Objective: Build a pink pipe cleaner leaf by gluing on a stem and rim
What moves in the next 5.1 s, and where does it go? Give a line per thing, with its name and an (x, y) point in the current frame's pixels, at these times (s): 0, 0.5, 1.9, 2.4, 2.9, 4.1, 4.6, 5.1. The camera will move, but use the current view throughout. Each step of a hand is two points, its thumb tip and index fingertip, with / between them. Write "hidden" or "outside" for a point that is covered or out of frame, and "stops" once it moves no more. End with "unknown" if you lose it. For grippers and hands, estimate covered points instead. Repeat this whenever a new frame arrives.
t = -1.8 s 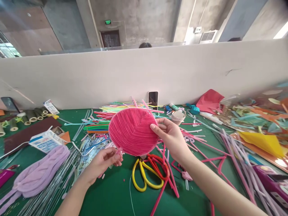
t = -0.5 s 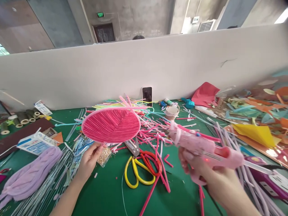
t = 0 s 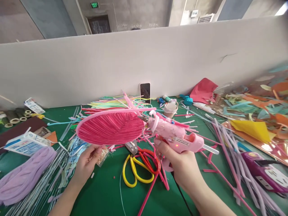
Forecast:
pink pipe cleaner leaf: (110, 127) (114, 130) (111, 127) (110, 126) (108, 121) (124, 126) (117, 133) (117, 134)
pink hot glue gun: (175, 136) (177, 135) (176, 133) (176, 133) (229, 149) (175, 160) stops
left hand: (101, 148)/(105, 149) (104, 149)/(108, 149) (102, 149)/(105, 149) (102, 149)/(106, 149) (100, 148)/(104, 149) (65, 129)/(73, 113) (100, 110)/(99, 98) (101, 112)/(105, 102)
right hand: (154, 139)/(162, 150) (159, 140)/(172, 155) (162, 141)/(175, 152) (161, 140)/(173, 150) (181, 141)/(188, 144) (144, 107)/(134, 93) (141, 112)/(125, 100) (140, 112)/(122, 99)

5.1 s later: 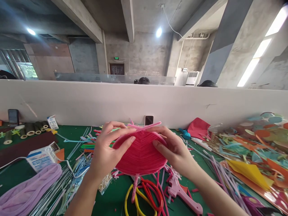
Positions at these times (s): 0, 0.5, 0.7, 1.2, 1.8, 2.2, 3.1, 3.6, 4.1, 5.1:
pink pipe cleaner leaf: (140, 152) (142, 153) (147, 157) (144, 156) (136, 157) (128, 156) (128, 156) (129, 156) (128, 156) (133, 151)
left hand: (132, 136)/(136, 131) (130, 137)/(138, 129) (132, 139)/(139, 130) (130, 138)/(135, 132) (130, 133)/(130, 131) (121, 131)/(124, 131) (127, 132)/(129, 132) (127, 133)/(129, 132) (115, 126)/(115, 121) (111, 131)/(113, 122)
right hand: (154, 140)/(145, 130) (153, 141)/(146, 133) (147, 135)/(145, 134) (145, 130)/(145, 134) (143, 135)/(140, 138) (139, 132)/(137, 137) (135, 132)/(133, 137) (135, 132)/(134, 137) (136, 132)/(135, 137) (141, 130)/(140, 134)

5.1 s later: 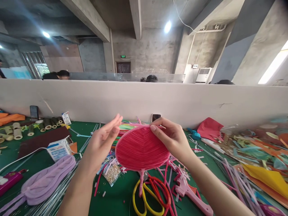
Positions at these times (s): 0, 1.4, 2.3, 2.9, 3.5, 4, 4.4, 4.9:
left hand: (122, 127)/(123, 118) (131, 132)/(132, 132) (135, 137)/(132, 135) (127, 139)/(128, 140) (122, 144)/(126, 140) (124, 147)/(125, 144) (125, 150)/(123, 148) (125, 153)/(125, 152)
right hand: (151, 127)/(149, 132) (153, 127)/(152, 131) (154, 126)/(152, 131) (156, 127)/(155, 132) (156, 127)/(156, 132) stops

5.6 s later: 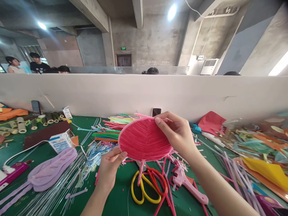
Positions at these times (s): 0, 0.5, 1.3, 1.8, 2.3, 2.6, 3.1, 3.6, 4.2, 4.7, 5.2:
pink pipe cleaner leaf: (145, 139) (146, 138) (144, 140) (143, 140) (142, 138) (139, 138) (137, 138) (135, 138) (137, 133) (118, 139) (119, 142)
left hand: (127, 152)/(128, 148) (136, 155)/(135, 153) (145, 116)/(144, 112) (148, 115)/(143, 117) (143, 116)/(142, 114) (143, 120)/(141, 120) (141, 121)/(139, 120) (140, 122)/(137, 118) (129, 141)/(128, 136) (100, 147)/(110, 138) (102, 149)/(116, 140)
right hand: (155, 118)/(154, 123) (156, 118)/(155, 123) (153, 119)/(152, 125) (169, 116)/(157, 119) (161, 128)/(159, 133) (163, 133)/(158, 136) (156, 146)/(155, 149) (153, 152)/(153, 155) (154, 149)/(152, 151) (148, 191)/(148, 174) (159, 192)/(152, 170)

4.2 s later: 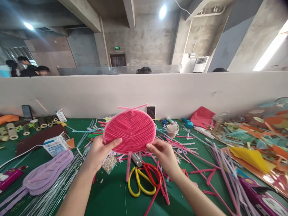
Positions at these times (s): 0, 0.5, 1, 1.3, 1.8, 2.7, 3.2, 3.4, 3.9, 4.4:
pink pipe cleaner leaf: (130, 131) (112, 138) (114, 140) (112, 138) (111, 139) (120, 133) (138, 126) (133, 131) (126, 137) (124, 136)
yellow and red scissors with broad blades: (141, 171) (141, 171) (143, 172) (159, 169) (137, 182) (127, 184) stops
left hand: (122, 138)/(121, 134) (94, 146)/(103, 137) (96, 149)/(110, 138) (94, 148)/(108, 138) (93, 149)/(107, 138) (110, 142)/(113, 136) (112, 131)/(110, 120) (114, 131)/(120, 129) (117, 136)/(117, 131) (114, 135)/(115, 131)
right hand: (146, 145)/(146, 147) (143, 185)/(144, 170) (154, 185)/(147, 165) (161, 192)/(155, 163) (131, 212)/(135, 171) (148, 141)/(140, 145) (153, 134)/(151, 137) (147, 139)/(146, 143) (142, 143)/(143, 149) (137, 148)/(138, 150)

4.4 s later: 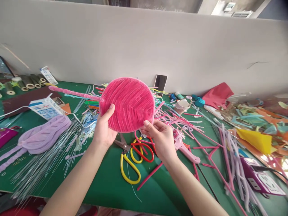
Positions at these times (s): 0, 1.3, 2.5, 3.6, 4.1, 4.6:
pink pipe cleaner leaf: (127, 105) (119, 100) (107, 98) (113, 102) (111, 103) (112, 105)
yellow and red scissors with broad blades: (129, 152) (129, 152) (117, 148) (110, 153) stops
yellow and red scissors with slim blades: (143, 143) (143, 143) (143, 143) (147, 140) (168, 160) (167, 151)
left hand: (114, 103)/(116, 98) (104, 100)/(109, 95) (93, 99)/(97, 93) (99, 101)/(104, 98) (98, 100)/(100, 97) (100, 100)/(99, 97)
right hand: (144, 121)/(144, 123) (135, 156)/(136, 141) (124, 149)/(128, 149) (148, 148)/(153, 134) (169, 177)/(161, 149) (165, 159)/(162, 146)

